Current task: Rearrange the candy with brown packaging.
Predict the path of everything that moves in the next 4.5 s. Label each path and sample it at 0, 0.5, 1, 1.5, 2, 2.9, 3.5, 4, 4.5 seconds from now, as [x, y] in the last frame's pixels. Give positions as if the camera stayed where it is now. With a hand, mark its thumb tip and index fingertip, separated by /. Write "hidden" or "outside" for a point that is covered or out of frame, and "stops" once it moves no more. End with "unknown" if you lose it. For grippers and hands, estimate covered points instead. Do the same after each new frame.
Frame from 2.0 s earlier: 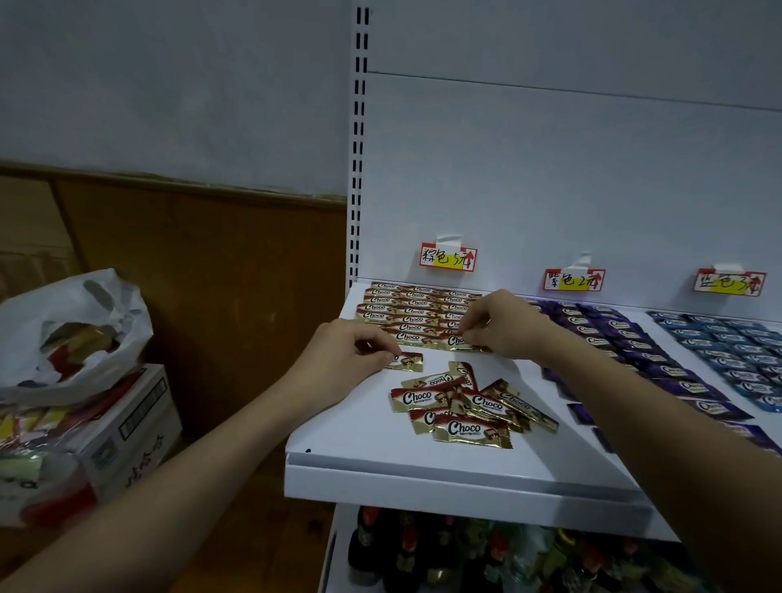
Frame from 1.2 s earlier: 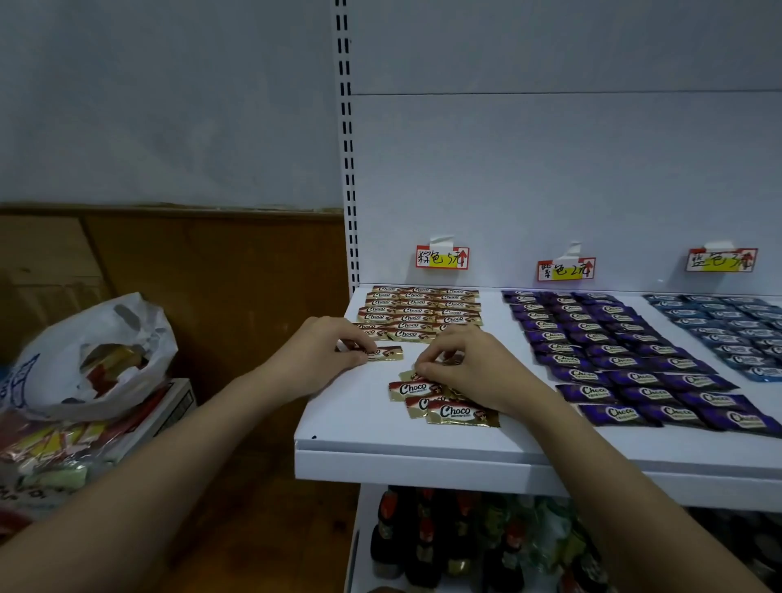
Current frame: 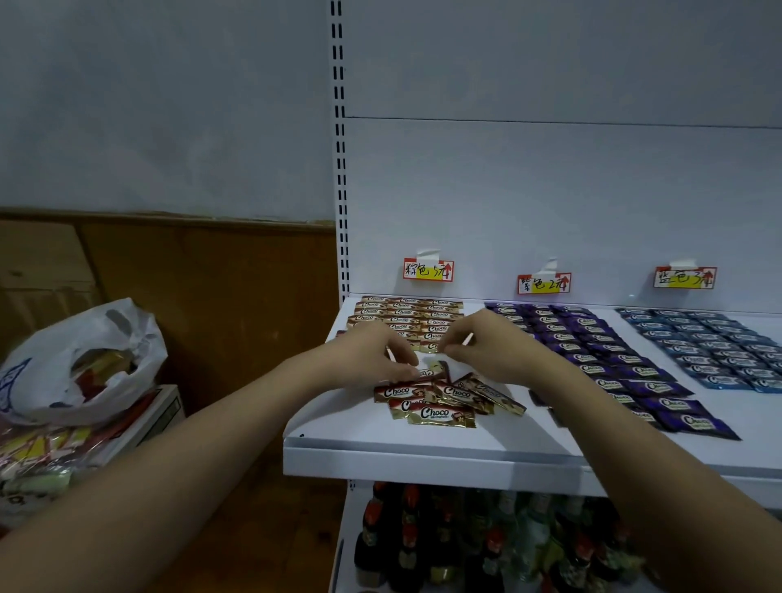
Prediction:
brown Choco candy packet: [415, 375] [411, 345] [371, 328] [367, 332] [382, 338] [397, 348] stops
brown Choco candy packet: [440, 372] [440, 372] [432, 375] [443, 348] [473, 353] [468, 364] [440, 353] stops
left hand: [421, 369]/[423, 362] [410, 357]/[409, 353] [367, 324]/[377, 313] [368, 337]/[366, 325] [377, 335]/[383, 327] [404, 342]/[409, 333] [421, 379]/[428, 371] [421, 379]/[428, 372] [442, 379]/[446, 375]
right hand: [445, 345]/[435, 349] [448, 367]/[421, 353] [421, 379]/[439, 357] [444, 342]/[435, 337] [472, 343]/[466, 347] [467, 358]/[461, 360] [439, 343]/[436, 344] [441, 343]/[435, 344] [489, 369]/[477, 368]

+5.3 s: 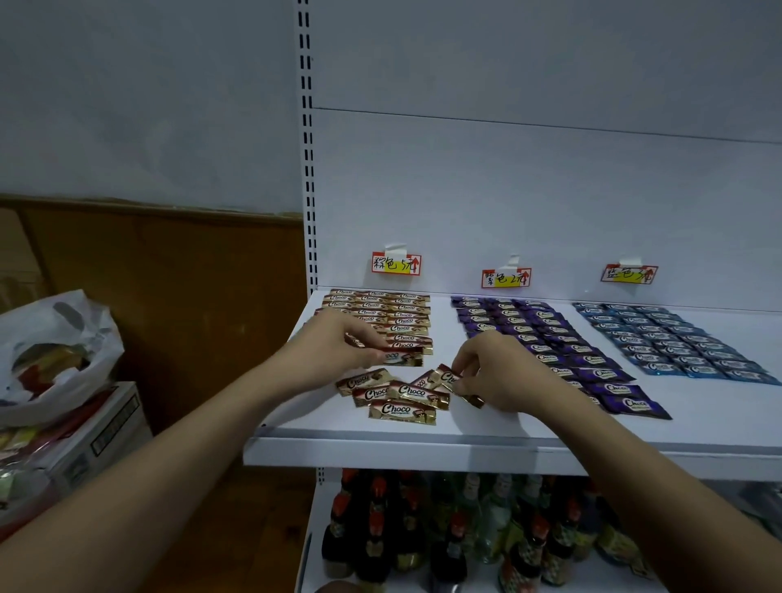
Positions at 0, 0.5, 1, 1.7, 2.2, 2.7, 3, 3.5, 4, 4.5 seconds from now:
brown Choco candy packet: [396, 358] [306, 351] [313, 353] [311, 354] [309, 352] [308, 350] [308, 350] hidden hidden hidden
brown Choco candy packet: [456, 384] [416, 346] [374, 350] [355, 355] [362, 357] stops
brown Choco candy packet: [363, 381] [363, 381] [363, 381] [363, 381] [363, 381] [372, 382] [384, 384] [354, 368] [342, 374] [343, 370]
brown Choco candy packet: [419, 395] [419, 395] [419, 395] [419, 395] [419, 395] [427, 398] [438, 400] [431, 389] [410, 357] [398, 357]
left hand: [385, 351]/[393, 346] [300, 345]/[308, 335] [311, 346]/[320, 333] [319, 349]/[329, 337] [341, 351]/[350, 340] [380, 377]/[385, 362] [391, 380]/[398, 365] [357, 366]/[368, 351] [345, 367]/[364, 356] [340, 367]/[354, 359]
right hand: [454, 381]/[450, 371] [413, 345]/[413, 336] [373, 341]/[368, 338] [361, 344]/[354, 347] [380, 338]/[374, 340] [410, 393]/[404, 385] [424, 398]/[415, 387] [424, 379]/[418, 375] [402, 347]/[398, 345] [395, 350]/[388, 354]

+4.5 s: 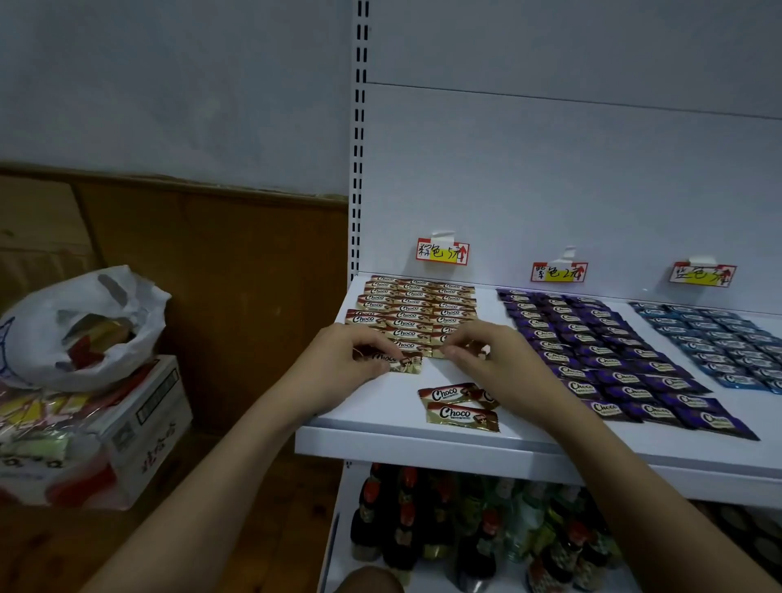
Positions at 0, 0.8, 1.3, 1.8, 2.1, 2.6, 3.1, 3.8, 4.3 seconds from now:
brown Choco candy packet: [393, 362] [353, 349] hidden hidden hidden hidden hidden [357, 357] [357, 357]
brown Choco candy packet: [448, 394] [448, 394] [448, 394] [450, 392] [444, 386] [416, 365] [409, 357] [409, 363] [409, 363]
brown Choco candy packet: [487, 397] [487, 397] [487, 397] [494, 392] [495, 393] [503, 382] [461, 366] [461, 366] [455, 364]
brown Choco candy packet: [462, 416] [462, 416] [462, 416] [462, 416] [462, 416] [462, 416] [462, 416] [407, 396] [349, 361]
left hand: [390, 358]/[405, 352] [349, 340]/[358, 327] [418, 349]/[427, 344] [449, 387]/[453, 384] [440, 383]/[449, 376] [410, 357]/[422, 349] [423, 359]/[431, 347] [401, 397]/[413, 381] [339, 364]/[348, 348]
right hand: [449, 345]/[440, 348] [450, 356]/[445, 358] [470, 327]/[463, 332] [502, 379]/[485, 374] [504, 396]/[490, 388] [501, 381]/[495, 374] [462, 356]/[454, 354] [454, 372]/[447, 374] [457, 363]/[450, 353]

